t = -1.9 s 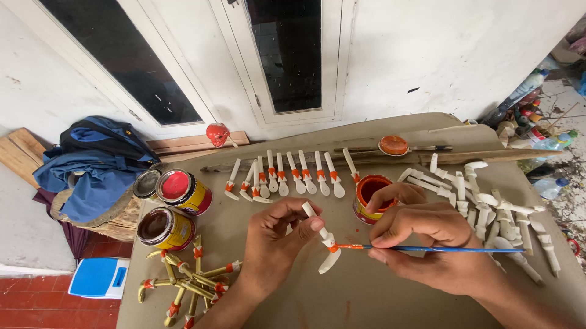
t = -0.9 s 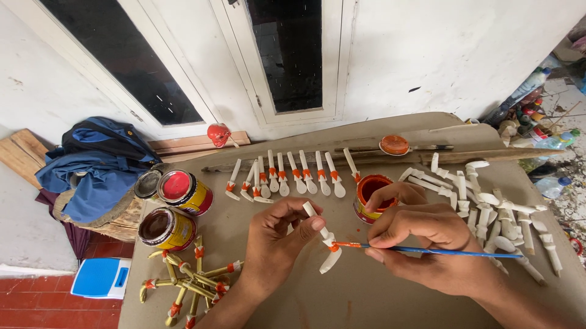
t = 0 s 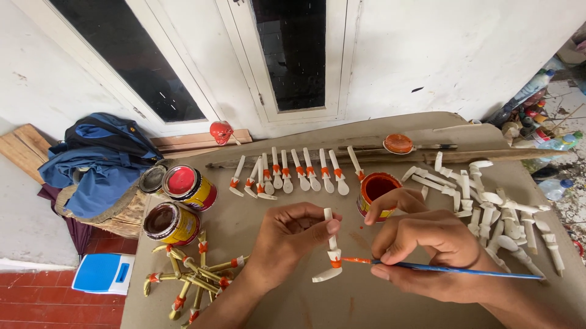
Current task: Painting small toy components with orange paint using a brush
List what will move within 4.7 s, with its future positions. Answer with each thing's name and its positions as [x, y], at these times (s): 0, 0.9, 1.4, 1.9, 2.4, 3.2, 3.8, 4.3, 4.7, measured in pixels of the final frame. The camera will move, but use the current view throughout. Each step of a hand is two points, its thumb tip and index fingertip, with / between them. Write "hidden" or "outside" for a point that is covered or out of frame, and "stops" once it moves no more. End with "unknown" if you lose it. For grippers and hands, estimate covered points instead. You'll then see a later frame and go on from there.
left hand: [338, 224]/[340, 222] [340, 225]/[339, 223] [338, 223]/[333, 221] [337, 222]/[333, 221] [336, 221]/[329, 219] [336, 222]/[330, 219] [333, 222]/[329, 217] stops
right hand: [374, 270]/[396, 266] [366, 267]/[396, 268] [365, 268]/[393, 268] [367, 262]/[400, 267] [366, 260]/[397, 265] [364, 263]/[395, 268] [366, 261]/[400, 267] [367, 254]/[398, 263] [369, 253]/[401, 260]

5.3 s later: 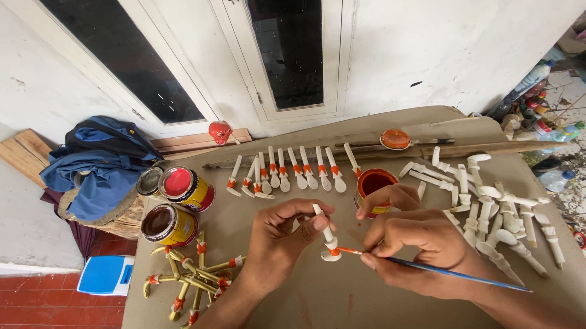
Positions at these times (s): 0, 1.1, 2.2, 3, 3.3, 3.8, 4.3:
left hand: [326, 220]/[332, 216] [323, 221]/[328, 214] [324, 219]/[331, 213] [328, 221]/[323, 216] [329, 221]/[322, 217] [330, 221]/[316, 222] [329, 221]/[314, 222]

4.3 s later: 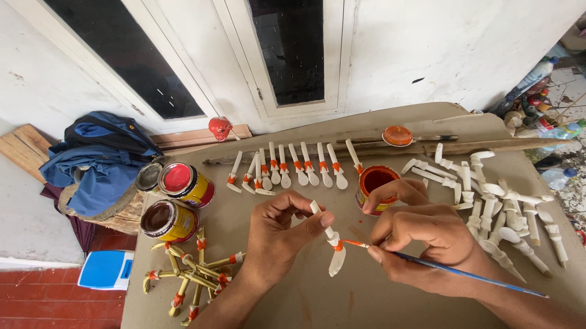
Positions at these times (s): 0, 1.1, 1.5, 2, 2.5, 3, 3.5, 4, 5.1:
thin blue paintbrush: [445, 268] [440, 275] [438, 273] [440, 270] [438, 268] [440, 271] [433, 271] stops
right hand: [366, 247]/[401, 255] [361, 252]/[395, 260] [359, 251]/[393, 260] [362, 249]/[396, 256] [360, 251]/[393, 257] [365, 258]/[399, 263] [359, 256]/[390, 262] stops

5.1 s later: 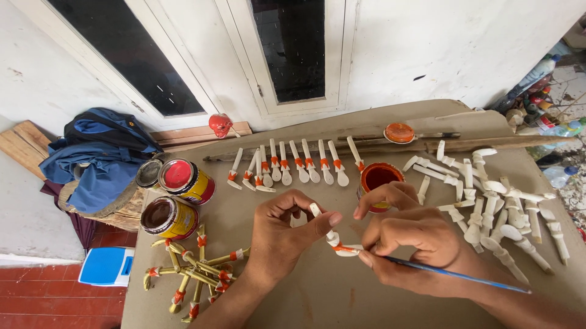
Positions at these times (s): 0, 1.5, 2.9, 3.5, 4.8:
thin blue paintbrush: [434, 270] [433, 269] [432, 272] [437, 265] [479, 202]
left hand: [339, 217]/[321, 221] [339, 217]/[305, 226] [339, 217]/[302, 227] [336, 214]/[303, 227] [340, 216]/[341, 205]
right hand: [360, 252]/[393, 260] [357, 253]/[385, 262] [356, 254]/[387, 264] [361, 250]/[392, 257] [407, 188]/[425, 184]

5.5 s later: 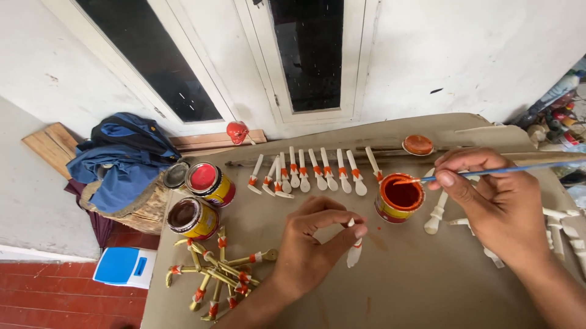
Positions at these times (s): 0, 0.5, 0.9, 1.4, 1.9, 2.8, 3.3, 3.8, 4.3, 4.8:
white toy leg with orange band: [355, 245] [350, 233] [353, 235] [351, 231] [354, 235] [346, 228] [345, 227] [349, 227] [349, 227] [346, 231]
thin blue paintbrush: [490, 172] [437, 179] [421, 182] [462, 162] [428, 177] [438, 175] [460, 163] [464, 164] [460, 176] [496, 180]
left hand: [364, 226]/[365, 220] [353, 220]/[347, 213] [357, 222]/[351, 217] [352, 218]/[349, 211] [358, 223]/[354, 215] [346, 214]/[341, 209] [344, 212]/[342, 205] [346, 215]/[338, 213] [345, 215]/[339, 214] [339, 209]/[337, 209]
right hand: [441, 176]/[445, 173] [410, 189]/[421, 182] [398, 194]/[405, 187] [441, 165]/[447, 166] [402, 191]/[409, 184] [411, 183]/[421, 182] [439, 167]/[446, 159] [441, 167]/[446, 164] [436, 187]/[434, 177] [460, 179]/[448, 181]

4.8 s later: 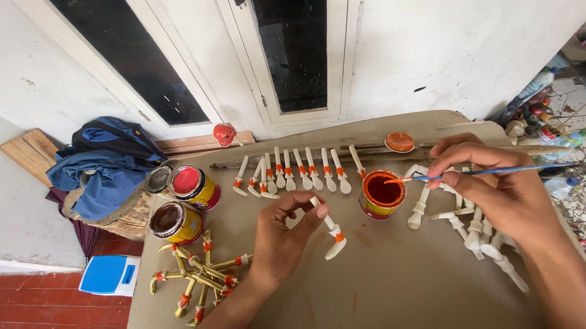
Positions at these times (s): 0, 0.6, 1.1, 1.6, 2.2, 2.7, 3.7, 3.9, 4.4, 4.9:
thin blue paintbrush: [476, 173] [440, 236] [464, 184] [447, 181] [444, 182] [444, 181] [449, 196] [443, 232] [438, 267] [434, 265]
left hand: [325, 207]/[323, 207] [327, 208]/[325, 210] [324, 208]/[321, 207] [325, 207]/[321, 208] [325, 208]/[321, 210] [326, 208]/[322, 208] [321, 207]/[322, 195] [322, 208]/[324, 206] [327, 211]/[325, 214] [329, 211]/[325, 214]
right hand: [442, 173]/[430, 175] [390, 240]/[411, 238] [413, 180]/[433, 191] [403, 175]/[421, 191] [401, 173]/[412, 191] [402, 173]/[414, 192] [407, 206]/[404, 193] [392, 241]/[397, 228] [376, 254]/[405, 262] [371, 253]/[400, 258]

